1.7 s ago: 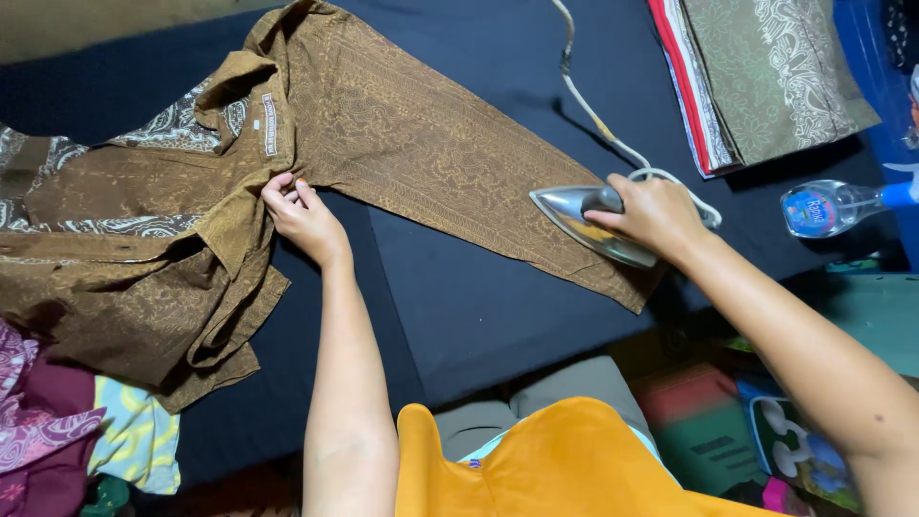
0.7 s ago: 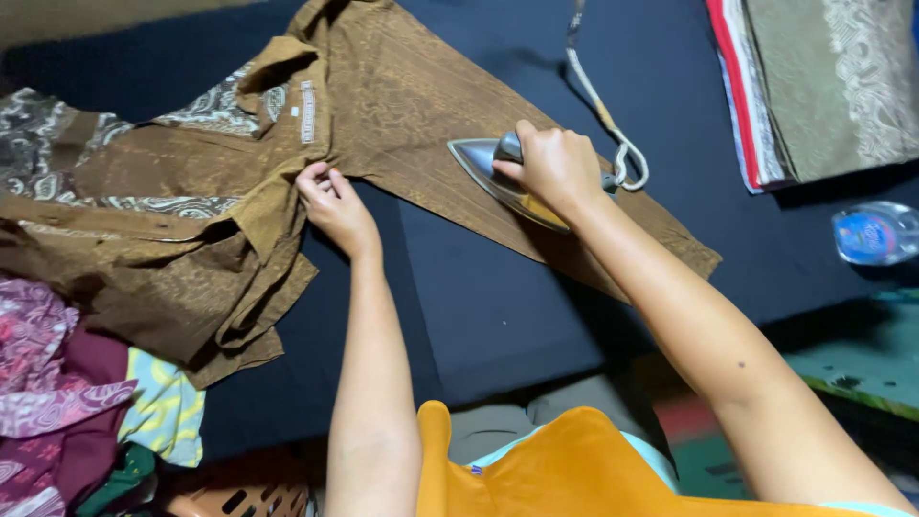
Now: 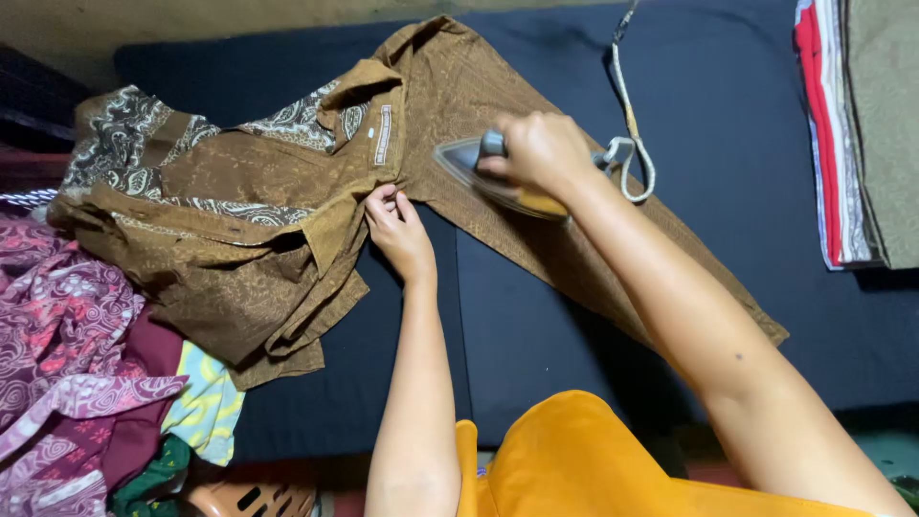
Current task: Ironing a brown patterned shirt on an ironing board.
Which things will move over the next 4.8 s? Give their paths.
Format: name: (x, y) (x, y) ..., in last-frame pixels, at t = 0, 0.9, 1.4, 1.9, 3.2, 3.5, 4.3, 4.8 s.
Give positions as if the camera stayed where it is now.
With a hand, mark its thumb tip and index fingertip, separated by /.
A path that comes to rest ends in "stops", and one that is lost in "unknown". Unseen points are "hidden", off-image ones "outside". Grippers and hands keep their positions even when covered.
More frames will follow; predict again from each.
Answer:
silver and grey clothes iron: (505, 175) (519, 117) (519, 212) (550, 172) (495, 219) (563, 208) (704, 256) (730, 277)
brown patterned shirt: (337, 194) (334, 189) (333, 189) (336, 189) (336, 188) (340, 187) (363, 194) (363, 198)
left hand: (401, 198)/(391, 190) (400, 193)/(392, 187) (398, 194)/(388, 187) (401, 195)/(391, 186) (402, 194)/(392, 182) (404, 198)/(394, 185) (417, 204)/(410, 192) (415, 204)/(408, 194)
right hand: (485, 165)/(513, 139) (495, 96)/(525, 78) (507, 207)/(519, 180) (527, 161)/(550, 136) (482, 216)/(499, 192) (547, 193)/(570, 174) (691, 243)/(720, 226) (723, 273)/(753, 250)

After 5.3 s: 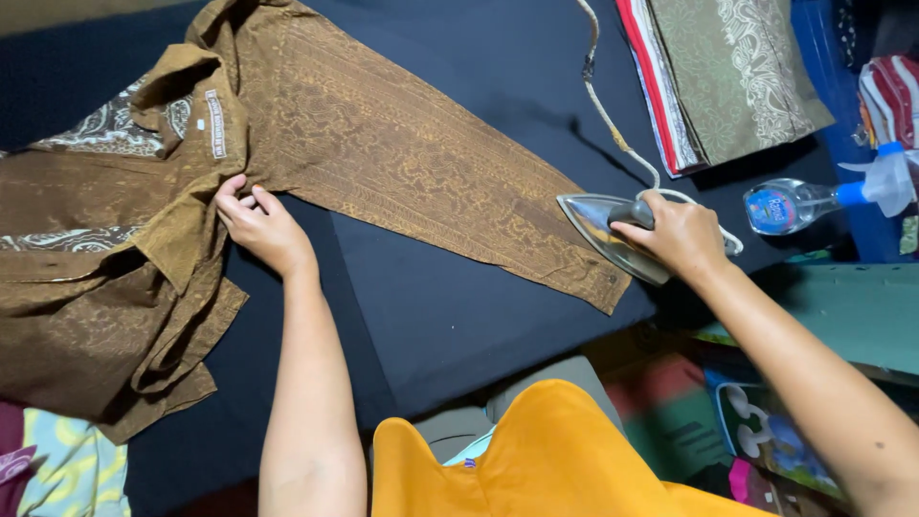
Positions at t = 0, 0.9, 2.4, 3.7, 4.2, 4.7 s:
silver and grey clothes iron: (629, 233) (543, 177) (333, 122) (436, 122) (370, 62) (379, 80)
brown patterned shirt: (194, 194) (185, 193) (145, 183) stops
left hand: (254, 189)/(243, 181) (246, 186)/(233, 179) (232, 179)/(215, 167) (228, 180)/(210, 165) stops
right hand: (620, 228)/(645, 204) (530, 166)/(557, 143) (310, 114)/(327, 85) (417, 107)/(443, 86) (346, 36)/(375, 18) (357, 56)/(385, 36)

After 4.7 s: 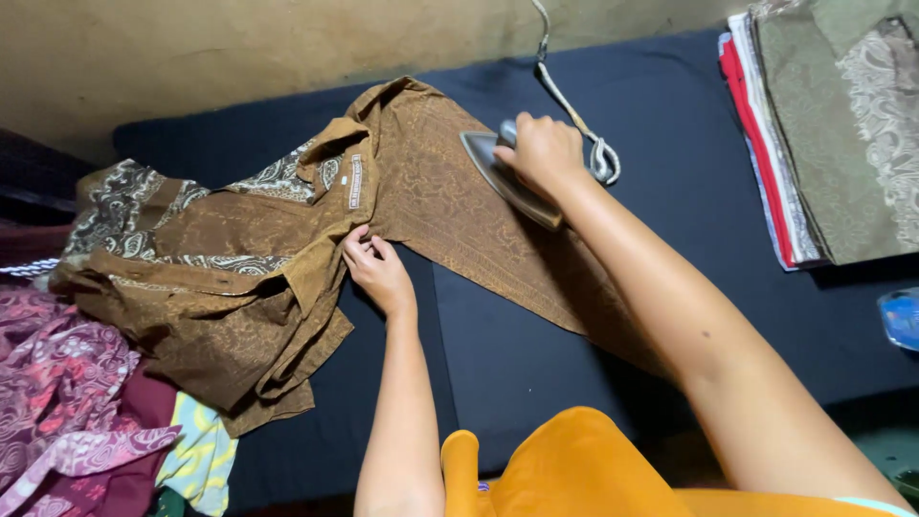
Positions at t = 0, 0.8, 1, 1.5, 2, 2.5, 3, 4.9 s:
silver and grey clothes iron: (517, 172) (662, 263) (626, 281) (523, 281) (601, 196) (670, 183) (705, 212) (705, 212)
brown patterned shirt: (316, 237) (325, 239) (322, 238) (317, 242) (312, 245) (318, 237) (312, 241) (343, 191)
left hand: (375, 240)/(366, 228) (380, 242)/(372, 230) (378, 242)/(370, 231) (374, 243)/(366, 232) (371, 248)/(362, 236) (377, 242)/(366, 230) (324, 262)/(310, 245) outside
right hand: (502, 151)/(529, 136) (646, 248)/(668, 235) (608, 275)/(623, 251) (505, 281)/(521, 255) (586, 176)/(613, 162) (653, 159)/(698, 138) (650, 333)/(668, 304) outside

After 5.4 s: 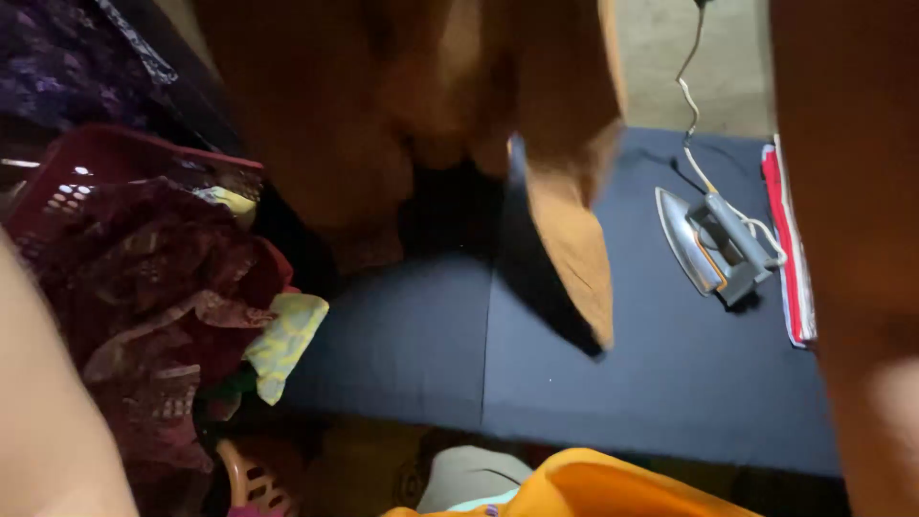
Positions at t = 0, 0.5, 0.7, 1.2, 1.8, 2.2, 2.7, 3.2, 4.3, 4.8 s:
silver and grey clothes iron: (714, 244) (714, 244) (714, 244) (714, 244) (691, 225) (703, 260) (605, 350) (622, 308) (671, 347) (671, 347)
brown patterned shirt: (445, 96) (415, 92) (449, 207) (446, 213) (446, 219) (434, 224) (436, 227) (439, 226) (444, 236) (450, 239)

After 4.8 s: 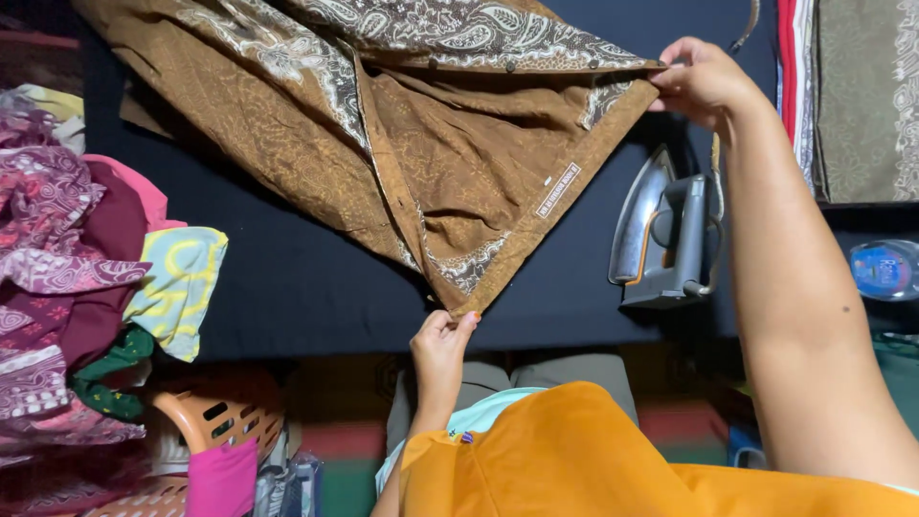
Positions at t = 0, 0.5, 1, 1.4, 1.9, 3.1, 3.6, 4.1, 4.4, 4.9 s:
silver and grey clothes iron: (661, 233) (661, 233) (652, 226) (625, 214) (574, 218) (527, 261) (575, 225) (609, 211) (592, 200) (580, 206)
brown patterned shirt: (388, 115) (392, 119) (389, 122) (386, 122) (389, 131) (395, 148) (408, 148) stops
left hand: (474, 320)/(468, 329) (477, 315)/(460, 321) (473, 311)/(471, 307) (475, 308)/(473, 314) (461, 304)/(468, 316) (445, 311)/(442, 316) (448, 316)/(444, 323) (450, 317)/(449, 326) stops
right hand: (659, 73)/(663, 63) (633, 111)/(650, 89) (656, 192)/(703, 189) (623, 204)/(653, 195) (572, 246)/(575, 211) (529, 298)/(529, 267) (571, 224)/(596, 204) (626, 180)/(641, 139) (625, 155)/(627, 144) (612, 164)/(617, 152)

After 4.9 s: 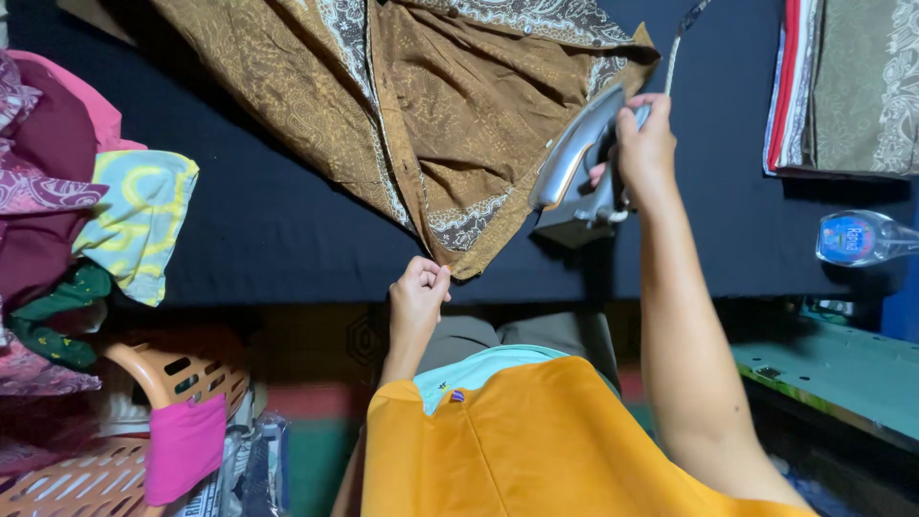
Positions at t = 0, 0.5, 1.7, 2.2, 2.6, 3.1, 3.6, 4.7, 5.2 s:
silver and grey clothes iron: (584, 161) (578, 156) (560, 255) (532, 251) (543, 248) (579, 214) (604, 199) (610, 171) (553, 239)
brown patterned shirt: (402, 83) (403, 90) (409, 106) (407, 106) (409, 107) (409, 105) stops
right hand: (625, 117)/(631, 104) (623, 102)/(634, 99) (559, 268)/(550, 237) (520, 282)/(510, 261) (540, 282)/(527, 263) (577, 212)/(585, 184) (603, 170)/(621, 158) (615, 140)/(629, 125) (558, 250)/(557, 219)

